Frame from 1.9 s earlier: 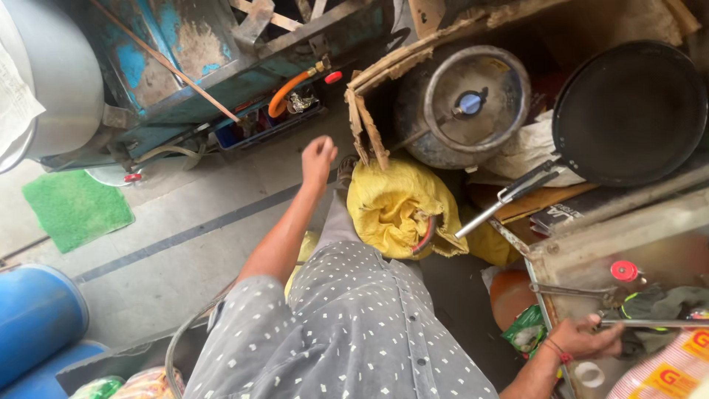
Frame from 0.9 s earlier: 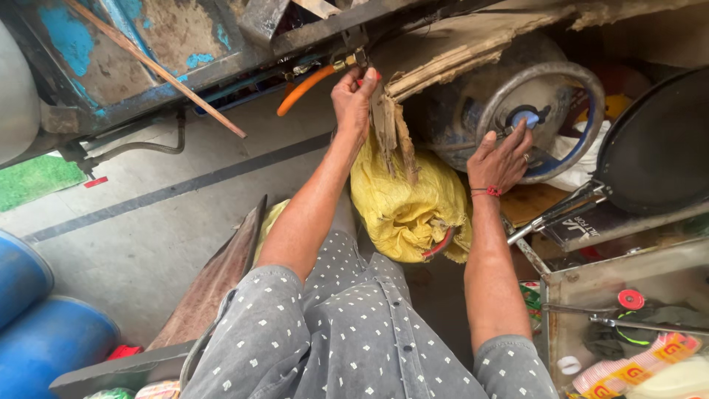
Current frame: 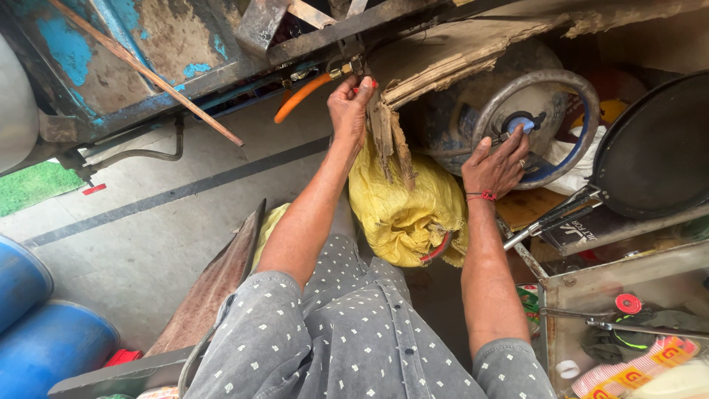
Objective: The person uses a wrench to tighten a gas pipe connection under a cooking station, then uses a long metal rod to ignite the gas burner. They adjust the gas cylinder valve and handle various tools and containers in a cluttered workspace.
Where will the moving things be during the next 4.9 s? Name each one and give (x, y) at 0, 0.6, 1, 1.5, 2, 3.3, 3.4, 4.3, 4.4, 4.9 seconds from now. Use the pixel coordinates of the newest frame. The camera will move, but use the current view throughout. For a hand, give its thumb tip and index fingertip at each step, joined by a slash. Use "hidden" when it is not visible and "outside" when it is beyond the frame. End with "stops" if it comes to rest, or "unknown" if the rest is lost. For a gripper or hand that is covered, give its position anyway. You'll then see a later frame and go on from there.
left hand: (369, 79)/(369, 75) (369, 77)/(368, 74) (366, 76)/(368, 72) (365, 76)/(367, 71) (367, 76)/(367, 73) (370, 69)/(370, 70) stops

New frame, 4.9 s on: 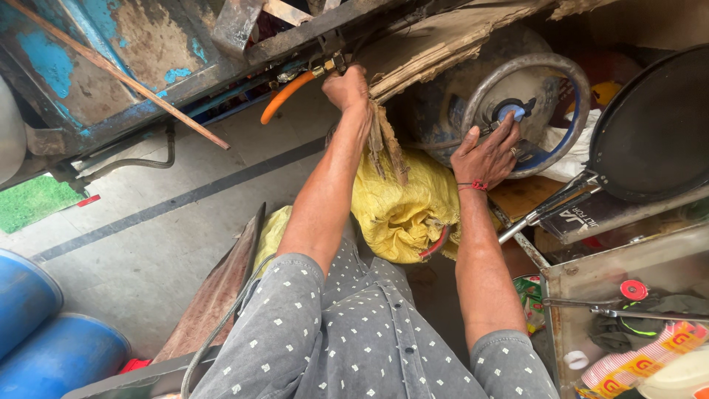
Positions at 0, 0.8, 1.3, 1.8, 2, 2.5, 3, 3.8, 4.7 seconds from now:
red stove valve knob: hidden (354, 78) (354, 78) (358, 81) (358, 82) (363, 83) (361, 84) (365, 92) (365, 92)
left hand: (358, 68)/(354, 77) (332, 111)/(323, 100) (314, 74)/(310, 62) (305, 74)/(317, 60) (319, 70)/(321, 57) (326, 77)/(329, 66) (334, 64)/(338, 54) (344, 72)/(340, 59) (436, 245)/(438, 233)
right hand: (477, 126)/(513, 111) (470, 121)/(504, 106) (341, 76)/(367, 47) (343, 80)/(356, 64) (346, 61)/(346, 59) (353, 54)/(348, 59) (351, 56)/(350, 53) (380, 82)/(389, 66) (570, 127)/(567, 128)

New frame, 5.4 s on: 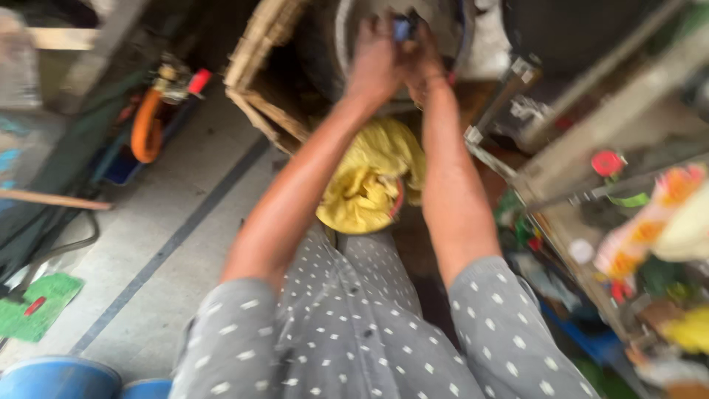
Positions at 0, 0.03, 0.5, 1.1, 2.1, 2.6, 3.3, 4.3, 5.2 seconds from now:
blue gas regulator with black hose: (403, 28) (407, 32) (415, 22) (417, 15) (392, 57) (372, 111) (269, 198) (126, 202) hidden
left hand: (410, 53)/(388, 13) (413, 54)/(388, 13) (405, 31)/(396, 7) (407, 22)/(402, 8) (356, 92)/(352, 69) (364, 132)/(361, 122) (245, 193)/(246, 188) (128, 180)/(126, 171) (145, 129)/(142, 121)
right hand: (417, 35)/(405, 32) (420, 32)/(402, 34) (402, 30)/(409, 11) (415, 22)/(413, 8) (402, 72)/(399, 49) (401, 57)/(388, 43) (399, 42)/(382, 27) (453, 15)/(446, 20) (411, 9)/(410, 19)

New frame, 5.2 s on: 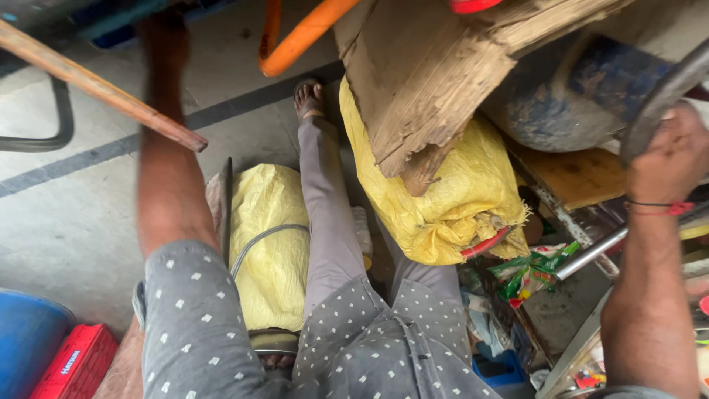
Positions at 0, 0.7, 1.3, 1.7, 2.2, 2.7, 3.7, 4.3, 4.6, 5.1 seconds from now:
left hand: (183, 17)/(183, 2) (382, 74)/(378, 49) (364, 32)/(360, 15) (391, 65)/(395, 36) (372, 115)/(381, 79) (373, 12)/outside (308, 263)/(293, 256) (341, 267)/(336, 258) (345, 244)/(322, 247) (354, 132)/(337, 140)
right hand: (670, 122)/(648, 124) (614, 146)/(608, 141) (615, 146)/(609, 145) (619, 144)/(611, 144) (617, 141)/(608, 143) (616, 144)/(609, 139) (611, 128)/(596, 132) (459, 265)/(459, 268) (445, 289)/(443, 283) (403, 316)/(402, 310)

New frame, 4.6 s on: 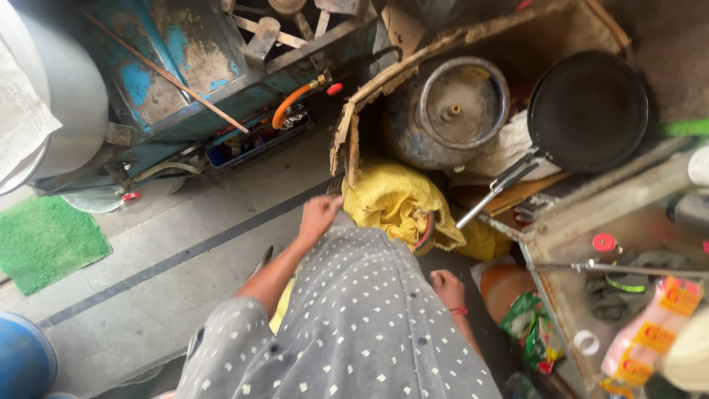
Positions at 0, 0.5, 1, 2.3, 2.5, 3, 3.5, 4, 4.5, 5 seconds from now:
small metal valve with red knob: (604, 243) (604, 243) (604, 243) (604, 243) (604, 243) outside outside outside outside outside
white tape cover ring: (586, 342) (586, 342) (586, 342) (586, 342) (586, 342) (586, 342) (586, 342) (586, 342) (586, 342) (548, 398)
left hand: (340, 199)/(328, 211) (340, 125)/(334, 136) (370, 184)/(369, 178) (386, 229)/(380, 222) (386, 231)/(380, 223) (394, 238)/(390, 228) (442, 245)/(444, 234) (440, 284)/(446, 280) (557, 385)/(586, 393) outside/(561, 396)
right hand: (430, 269)/(430, 269) (399, 301)/(400, 301) (392, 309)/(393, 307) (635, 340)/(648, 352) (642, 317)/(675, 334) (657, 324)/(669, 325) outside outside/(475, 398) outside outside

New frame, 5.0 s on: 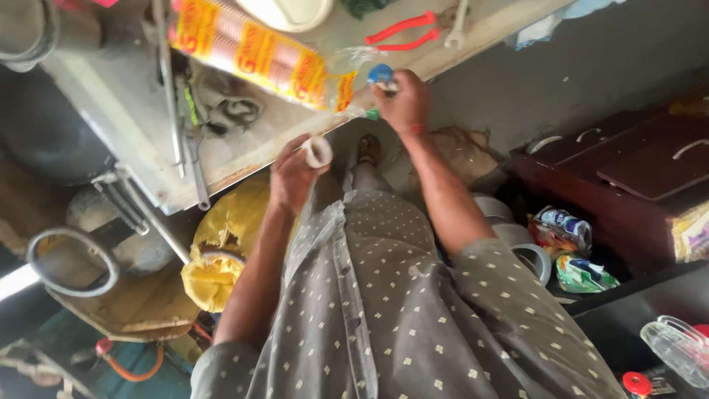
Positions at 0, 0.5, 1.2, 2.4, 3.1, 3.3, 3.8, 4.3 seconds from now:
small metal valve with red knob: (391, 88) (390, 164) (430, 186) (472, 73) hidden hidden hidden hidden
white tape cover ring: (317, 152) (361, 156) (404, 175) (422, 159) (441, 78) hidden hidden hidden
blue thread tape spool: (381, 75) (371, 155) (416, 178) (432, 156) (454, 78) hidden hidden hidden
wooden drawer: hidden hidden hidden (466, 61) (483, 60) (480, 64) (423, 96) hidden
left hand: (304, 149)/(309, 135) (351, 152)/(360, 136) (399, 170)/(402, 165) (420, 159)/(410, 149) (436, 90)/(433, 70) (447, 94)/(447, 77) (369, 229)/(365, 218) (363, 252)/(359, 251)
right hand: (373, 83)/(390, 78) (370, 166)/(380, 139) (410, 184)/(413, 170) (477, 46)/(471, 64) (488, 63)/(507, 38) (477, 58)/(502, 32) (435, 99)/(447, 89) (437, 145)/(438, 154)

